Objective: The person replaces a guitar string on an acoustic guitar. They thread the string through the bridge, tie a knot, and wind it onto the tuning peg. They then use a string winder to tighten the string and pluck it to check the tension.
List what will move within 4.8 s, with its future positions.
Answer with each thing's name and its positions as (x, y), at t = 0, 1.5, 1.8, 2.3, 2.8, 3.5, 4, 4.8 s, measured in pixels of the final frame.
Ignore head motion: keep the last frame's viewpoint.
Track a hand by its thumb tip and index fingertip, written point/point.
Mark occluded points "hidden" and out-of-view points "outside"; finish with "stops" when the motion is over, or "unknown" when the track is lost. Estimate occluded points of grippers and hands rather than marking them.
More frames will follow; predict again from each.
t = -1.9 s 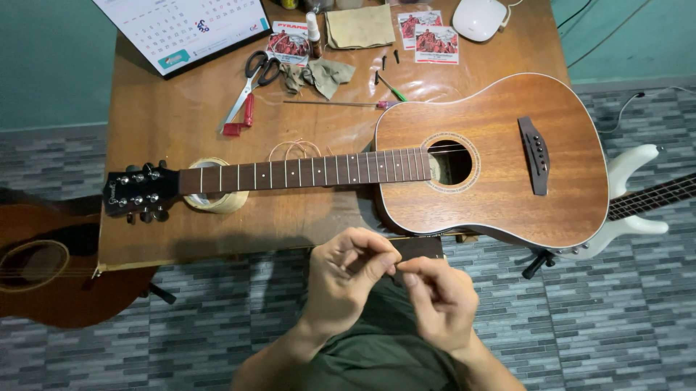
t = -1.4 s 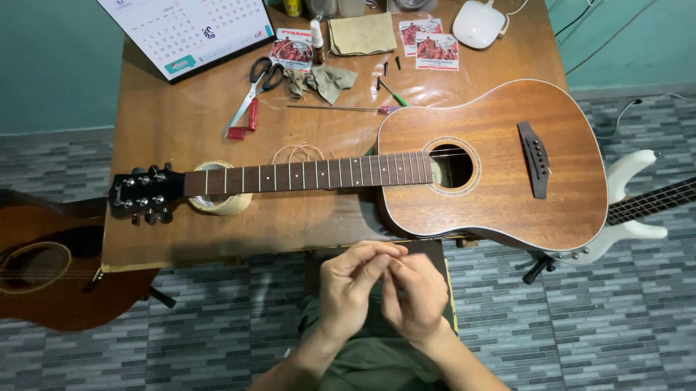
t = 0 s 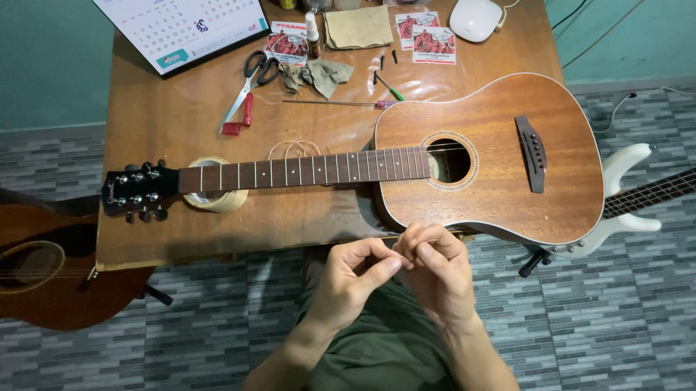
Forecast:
thin guitar string: (411, 262) (406, 258) (406, 244) (407, 243) (411, 252) (384, 249) (383, 246) (387, 265)
left hand: (398, 261)/(405, 269) (400, 259)/(398, 265) (396, 254)/(402, 244) (398, 253)/(400, 247) (406, 261)/(405, 265) (396, 254)/(394, 236) (371, 243)/(370, 241) (384, 267)/(371, 267)
right hand: (419, 249)/(417, 254) (414, 258)/(410, 273) (425, 240)/(425, 247) (424, 240)/(427, 245) (422, 244)/(427, 247) (394, 251)/(391, 249) (395, 254)/(394, 253) (395, 269)/(395, 266)

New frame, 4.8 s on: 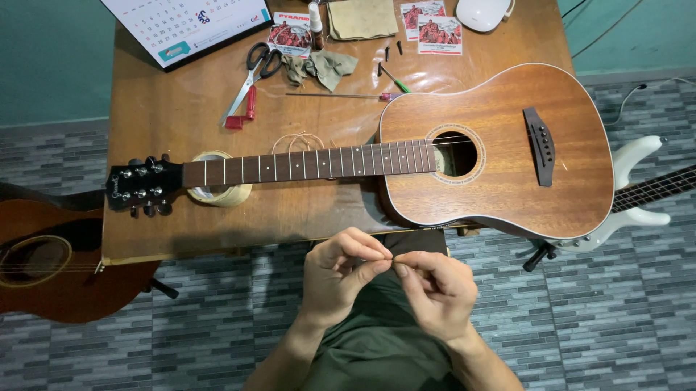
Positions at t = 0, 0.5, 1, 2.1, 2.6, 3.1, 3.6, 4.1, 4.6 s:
thin guitar string: (393, 261) (391, 276) (394, 263) (397, 265) (407, 274) (402, 274) (407, 271) (396, 269) (403, 269)
left hand: (389, 263)/(377, 263) (388, 267)/(376, 267) (387, 265)/(380, 258) (385, 271)/(376, 265) (392, 270)/(391, 264) (387, 268)/(382, 265) (396, 273)/(390, 258) (382, 261)/(376, 261) (390, 266)/(394, 251)
right hand: (401, 265)/(400, 261) (398, 273)/(401, 280) (405, 264)/(406, 260) (407, 270)/(408, 263) (414, 275)/(420, 274) (409, 276)/(417, 274) (416, 276)/(424, 273) (402, 272)/(408, 272) (409, 264)/(413, 269)

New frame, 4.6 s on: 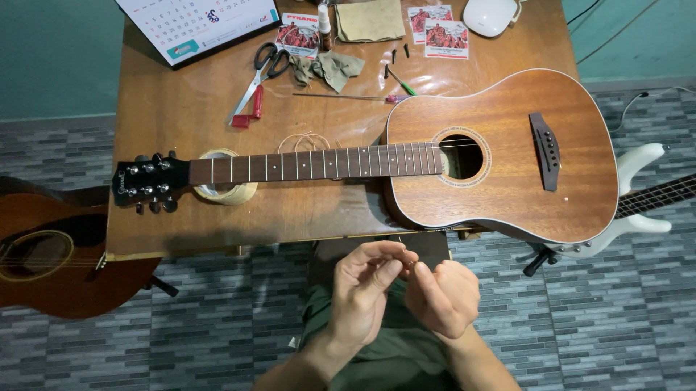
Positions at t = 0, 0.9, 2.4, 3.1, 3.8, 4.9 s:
thin guitar string: (410, 268) (408, 265) (402, 269) (402, 267) (410, 259) (398, 245)
left hand: (398, 265)/(401, 250) (400, 262)/(398, 257) (397, 266)/(395, 266) (396, 262)/(391, 262) (397, 254)/(397, 253) (394, 246)/(388, 252)
right hand: (416, 264)/(421, 268) (409, 265)/(415, 268) (407, 267)/(412, 271) (410, 272)/(409, 264) (424, 263)/(424, 262) (407, 261)/(402, 248)

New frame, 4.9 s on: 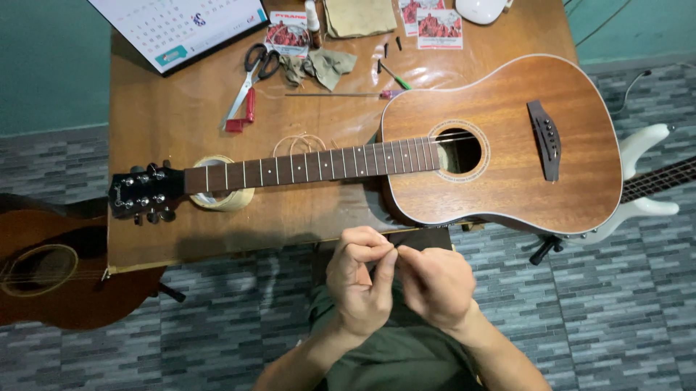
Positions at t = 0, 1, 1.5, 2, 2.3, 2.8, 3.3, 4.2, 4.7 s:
thin guitar string: (396, 249) (402, 272) hidden hidden hidden hidden hidden (536, 127) (539, 136)
small green-handled screwdriver: (397, 78) (397, 78) (397, 78) (397, 78) (397, 78) (397, 78) (511, 6) (559, 142) (557, 144)
left hand: (390, 252)/(385, 258) (401, 272)/(397, 255) (133, 239)/(136, 246) unknown
right hand: (406, 263)/(400, 250) (413, 279)/(411, 271) (415, 273)/(395, 251) (340, 264)/(344, 264) (349, 290)/(353, 294) (422, 73)/(420, 73) (515, 30)/(514, 21) (558, 150)/(556, 141) (558, 156)/(559, 137)

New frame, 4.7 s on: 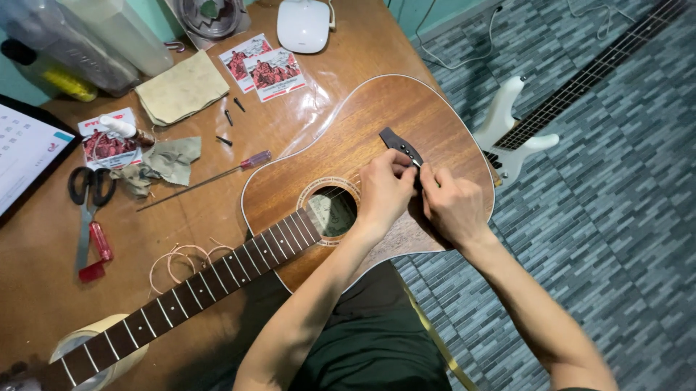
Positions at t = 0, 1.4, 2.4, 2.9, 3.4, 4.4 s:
small green-handled screwdriver: (423, 173) (425, 173) (432, 159) (424, 160) (424, 175) (431, 179)
left hand: (412, 172)/(411, 165) (402, 172)/(401, 172) (397, 175)/(398, 176) stops
right hand: (429, 183)/(422, 166) (422, 177)/(422, 175) (431, 167)/(422, 162) (425, 169)/(419, 160) (425, 180)/(414, 166) (438, 186)/(427, 174)

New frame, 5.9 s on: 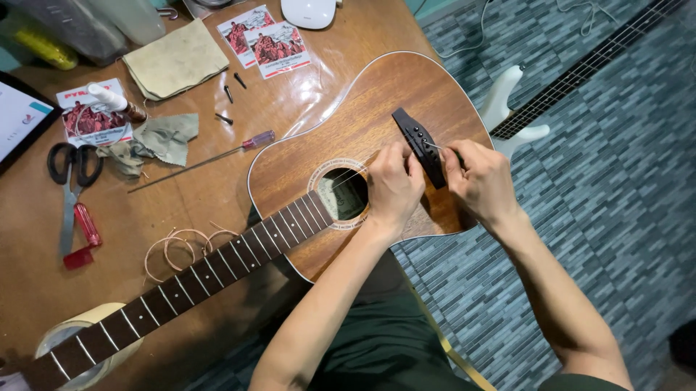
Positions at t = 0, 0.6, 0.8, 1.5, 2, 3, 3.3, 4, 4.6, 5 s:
thin guitar string: (410, 153) (391, 171) (381, 184) (383, 181) (388, 178) (408, 151) (333, 157) hidden hidden hidden
small green-handled screwdriver: (448, 152) (406, 163) (411, 154) (453, 136) (446, 121) (467, 139) (473, 126) (444, 135) (418, 163) (399, 125)
left hand: (410, 158)/(410, 160) (397, 173)/(398, 173) (383, 187)/(384, 185) (384, 185)/(385, 184) (388, 186)/(387, 185) (406, 156)/(406, 155) (334, 156)/(340, 169) (397, 152)/(362, 137) (397, 137)/(360, 135) (250, 235)/(229, 262)
right hand: (443, 150)/(443, 152) (417, 172)/(412, 162) (406, 172)/(410, 156) (441, 133)/(455, 135) (422, 112)/(422, 111) (449, 137)/(443, 121) (472, 129)/(454, 128) (439, 133)/(441, 133) (422, 168)/(421, 162) (402, 134)/(406, 127)

